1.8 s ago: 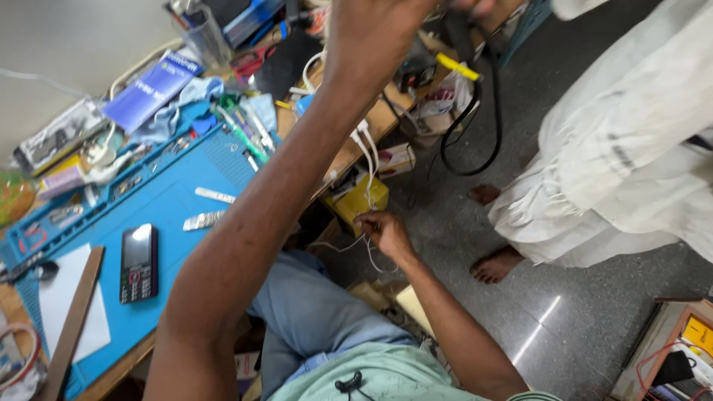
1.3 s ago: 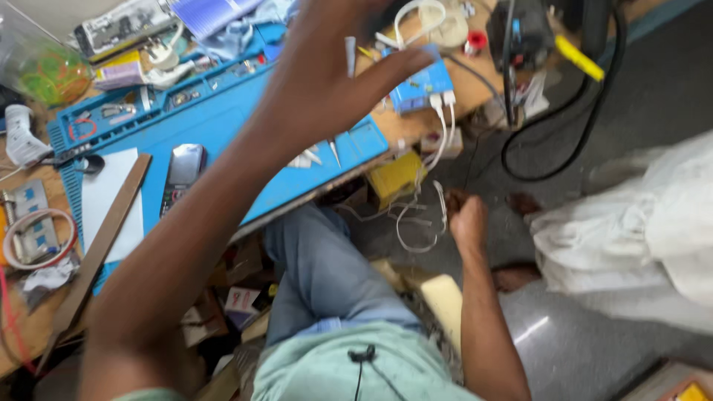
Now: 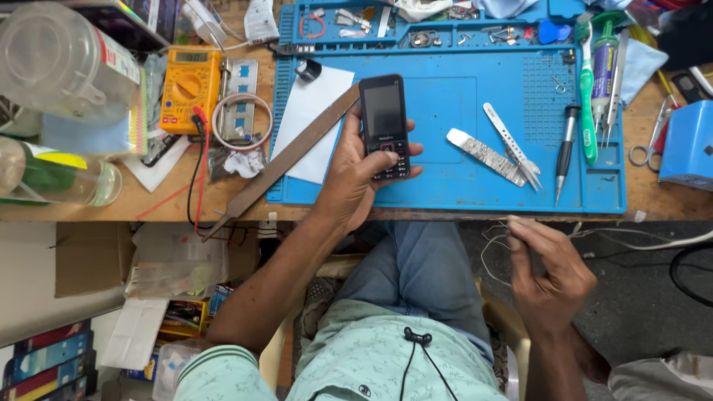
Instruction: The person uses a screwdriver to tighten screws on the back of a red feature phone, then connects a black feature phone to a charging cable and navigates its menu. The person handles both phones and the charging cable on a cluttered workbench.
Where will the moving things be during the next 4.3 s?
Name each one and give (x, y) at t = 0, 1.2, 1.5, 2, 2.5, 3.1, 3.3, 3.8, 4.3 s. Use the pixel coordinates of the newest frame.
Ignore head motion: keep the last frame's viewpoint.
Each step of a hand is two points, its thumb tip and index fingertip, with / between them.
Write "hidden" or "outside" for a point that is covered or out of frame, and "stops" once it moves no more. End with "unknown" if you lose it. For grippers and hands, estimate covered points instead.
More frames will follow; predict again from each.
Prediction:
black and red feature phone: (384, 126) (376, 129) (365, 132) (374, 128) (376, 129) (344, 131) (362, 134) (439, 160) (374, 139)
white charging cable: (501, 243) (514, 232) stops
flat metal pry tool: (486, 156) (486, 156) (505, 108) (536, 109) stops
silver tweezers: (510, 145) (510, 145) (519, 104) (552, 112) stops
left hand: (393, 156)/(377, 101) (388, 160)/(376, 107) (379, 161)/(365, 103) (386, 157)/(368, 103) (386, 160)/(373, 107) (367, 162)/(344, 99) (374, 166)/(353, 105) (422, 185)/(426, 123) (388, 169)/(364, 105)
right hand: (512, 237)/(516, 227) (505, 146)/(517, 118) (507, 144)/(516, 120) (453, 123)/(452, 114) (500, 21)/(519, 16) outside (487, 343)/(462, 328) (522, 64)/(522, 48) (548, 99)/(553, 77)

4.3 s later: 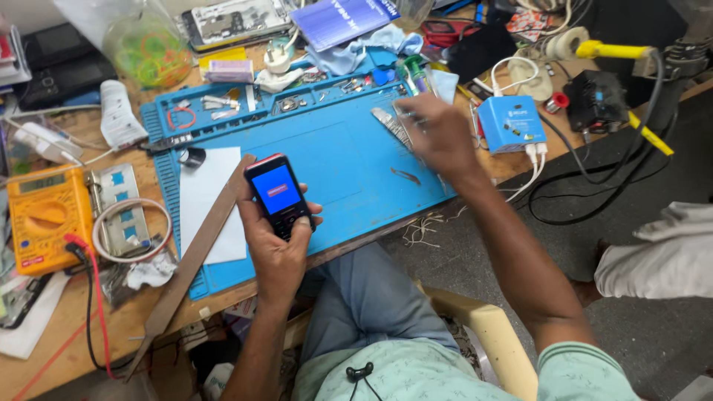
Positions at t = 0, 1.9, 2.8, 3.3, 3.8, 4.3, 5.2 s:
black and red feature phone: (280, 197) (303, 180) (306, 197) (281, 195) (276, 192) (264, 171) (380, 66)
left hand: (304, 219)/(259, 171) (322, 207)/(280, 158) (322, 220)/(295, 173) (300, 219)/(269, 168) (292, 213)/(265, 164) (284, 180)/(258, 134) (399, 94)/(367, 27)

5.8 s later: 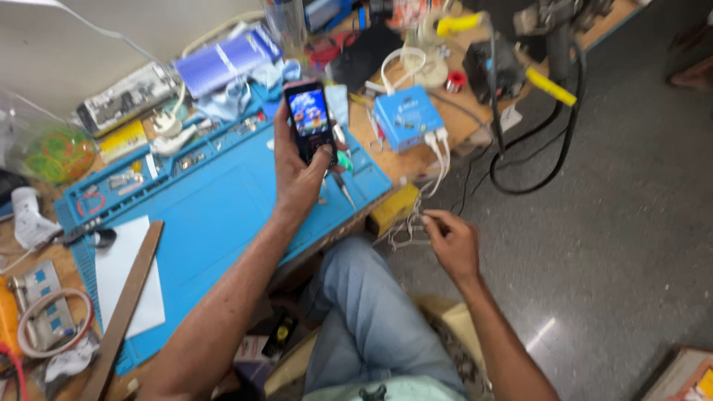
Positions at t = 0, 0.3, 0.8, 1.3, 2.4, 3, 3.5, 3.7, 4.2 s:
black and red feature phone: (311, 124) (305, 119) (319, 114) (342, 117) (333, 117) stops
left hand: (329, 145)/(290, 94) (324, 135)/(284, 85) (337, 135)/(297, 79) (341, 150)/(318, 86) (327, 154)/(311, 88) stops
right hand: (422, 218)/(424, 206) (401, 151)/(443, 101) (415, 183)/(426, 161) (385, 240)/(381, 232) (367, 276)/(365, 261) stops

